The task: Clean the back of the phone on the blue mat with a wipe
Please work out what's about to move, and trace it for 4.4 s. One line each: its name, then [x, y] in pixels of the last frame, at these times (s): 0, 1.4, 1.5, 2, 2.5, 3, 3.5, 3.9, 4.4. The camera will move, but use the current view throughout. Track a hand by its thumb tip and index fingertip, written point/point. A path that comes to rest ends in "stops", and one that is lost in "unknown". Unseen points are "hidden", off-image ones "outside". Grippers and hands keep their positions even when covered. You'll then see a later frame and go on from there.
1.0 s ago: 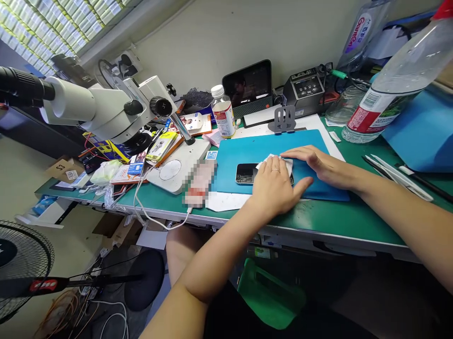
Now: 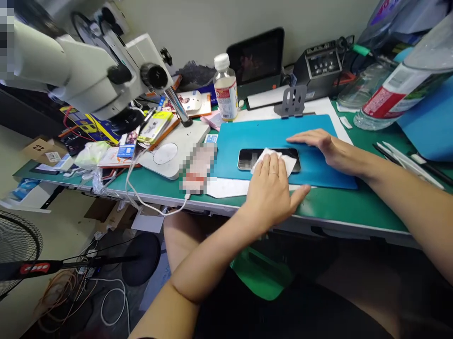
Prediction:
white cleaning wipe: [274, 160] [252, 158] [266, 158] [258, 148] [296, 149] [269, 158] [257, 148] [285, 152] [256, 150]
left hand: [308, 184]/[279, 156] [269, 175]/[252, 154] [285, 177]/[263, 153] [282, 168]/[262, 146] [332, 175]/[299, 146] [299, 189]/[270, 159] [279, 168]/[257, 147] [326, 186]/[287, 153] [288, 174]/[262, 147]
right hand: [329, 136]/[283, 141] [320, 141]/[286, 142] [306, 155]/[285, 143] [299, 174]/[287, 149] [298, 171]/[289, 149] [299, 174]/[287, 148] [298, 175]/[289, 149] [297, 173]/[288, 149] [296, 171]/[287, 149]

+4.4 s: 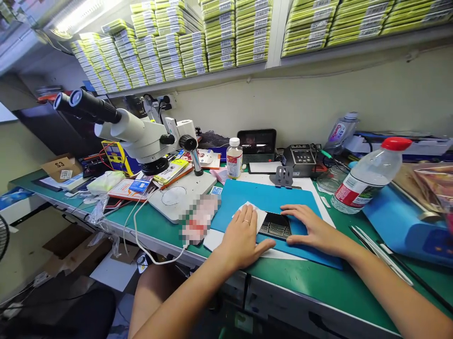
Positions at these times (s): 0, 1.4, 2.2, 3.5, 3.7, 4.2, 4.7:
white cleaning wipe: [251, 214] [241, 190] [253, 202] stops
black smartphone with silver edges: [268, 224] [259, 221] [259, 226] [267, 228] [267, 231] [267, 235] [266, 236]
left hand: [277, 241]/[256, 211] [241, 199]/[250, 196] [254, 242]/[242, 209] [274, 253]/[261, 207] [277, 257]/[264, 210] [281, 264]/[269, 215] [281, 264]/[270, 216]
right hand: [283, 240]/[276, 216] [261, 237]/[254, 210] [261, 239]/[251, 212] [261, 248]/[264, 213] [263, 258]/[266, 216] [264, 264]/[266, 218] [264, 265]/[265, 218]

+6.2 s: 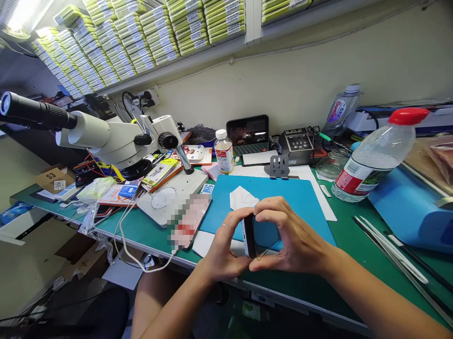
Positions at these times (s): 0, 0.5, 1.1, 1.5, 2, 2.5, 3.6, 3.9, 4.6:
white cleaning wipe: [243, 199] [243, 199] [243, 199] [245, 200] [231, 195] [248, 221] [240, 220] [234, 221] [239, 217]
black smartphone with silver edges: [249, 235] [252, 224] [261, 226] [262, 226] [262, 226] [262, 226] [262, 226] [262, 226] [260, 221]
clear screen protector with black border: [268, 235] [305, 192] [283, 196] stops
left hand: [266, 261]/[251, 212] [247, 236]/[231, 203] [244, 226]/[238, 204] [241, 190]/[237, 183] [222, 183]/[225, 186] [246, 231]/[250, 219] [262, 252]/[251, 216] [250, 248]/[244, 216] [262, 243]/[246, 216]
right hand: [252, 270]/[253, 219] [292, 186]/[294, 162] [294, 183]/[293, 168] [287, 183]/[288, 170] [267, 205]/[265, 205] [265, 211]/[263, 209] [262, 211]/[259, 208] [261, 212]/[255, 209] [265, 237]/[254, 209]

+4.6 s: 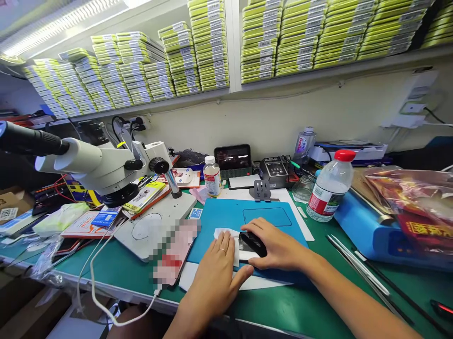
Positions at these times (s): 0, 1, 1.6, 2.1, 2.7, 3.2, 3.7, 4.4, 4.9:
white cleaning wipe: [227, 242] [221, 250] [220, 251] [245, 240] [257, 243] [262, 238] [227, 246] [221, 240] [221, 248]
left hand: [250, 269]/[233, 240] [240, 274]/[227, 245] [237, 283]/[225, 250] [283, 270]/[252, 235] [301, 283]/[266, 241] [304, 273]/[272, 236] [247, 272]/[235, 244] [241, 262]/[229, 236] [240, 276]/[229, 246]
right hand: [252, 262]/[240, 232] [251, 233]/[240, 227] [258, 232]/[240, 225] [269, 225]/[242, 220] [273, 218]/[242, 220] [275, 214]/[244, 218] [253, 226]/[245, 228] [253, 262]/[241, 228] [253, 262]/[240, 227]

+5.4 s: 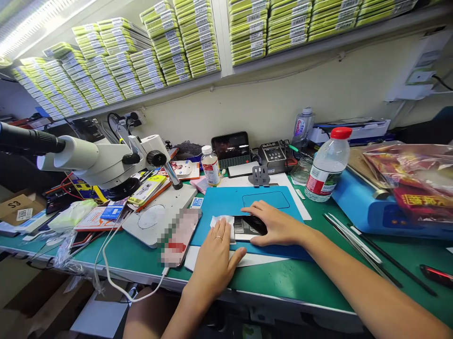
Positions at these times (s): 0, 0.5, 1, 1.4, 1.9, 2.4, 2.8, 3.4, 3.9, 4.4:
white cleaning wipe: [223, 225] [225, 222] [223, 237] [228, 229] [258, 219] [227, 229] [247, 217] [228, 227] [243, 222] [243, 235]
left hand: [242, 247]/[230, 223] [245, 240]/[233, 219] [242, 266]/[230, 236] [256, 255]/[237, 227] [302, 249]/[268, 215] [249, 253]/[237, 228] [282, 238]/[255, 214] [245, 247]/[237, 224] [275, 247]/[252, 220] [272, 268]/[252, 234]
right hand: [253, 242]/[240, 211] [253, 241]/[239, 211] [250, 213]/[241, 210] [252, 205]/[244, 211] [264, 197]/[246, 206] [268, 196]/[246, 205] [271, 194]/[247, 204] [261, 201]/[246, 210] stops

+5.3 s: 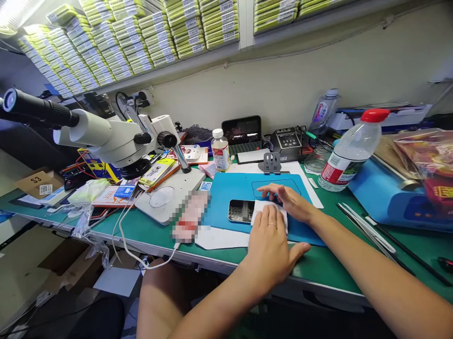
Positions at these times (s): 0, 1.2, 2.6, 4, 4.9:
white cleaning wipe: [270, 212] [270, 209] [266, 218] [233, 212] [233, 210]
left hand: [312, 244]/[280, 210] [296, 227]/[274, 202] [302, 253]/[271, 215] [255, 229]/[237, 206] [252, 227]/[234, 206]
right hand: [281, 185]/[255, 192] [283, 184]/[257, 189] [286, 181]/[263, 172] [283, 181]/[258, 178] [283, 182]/[258, 179]

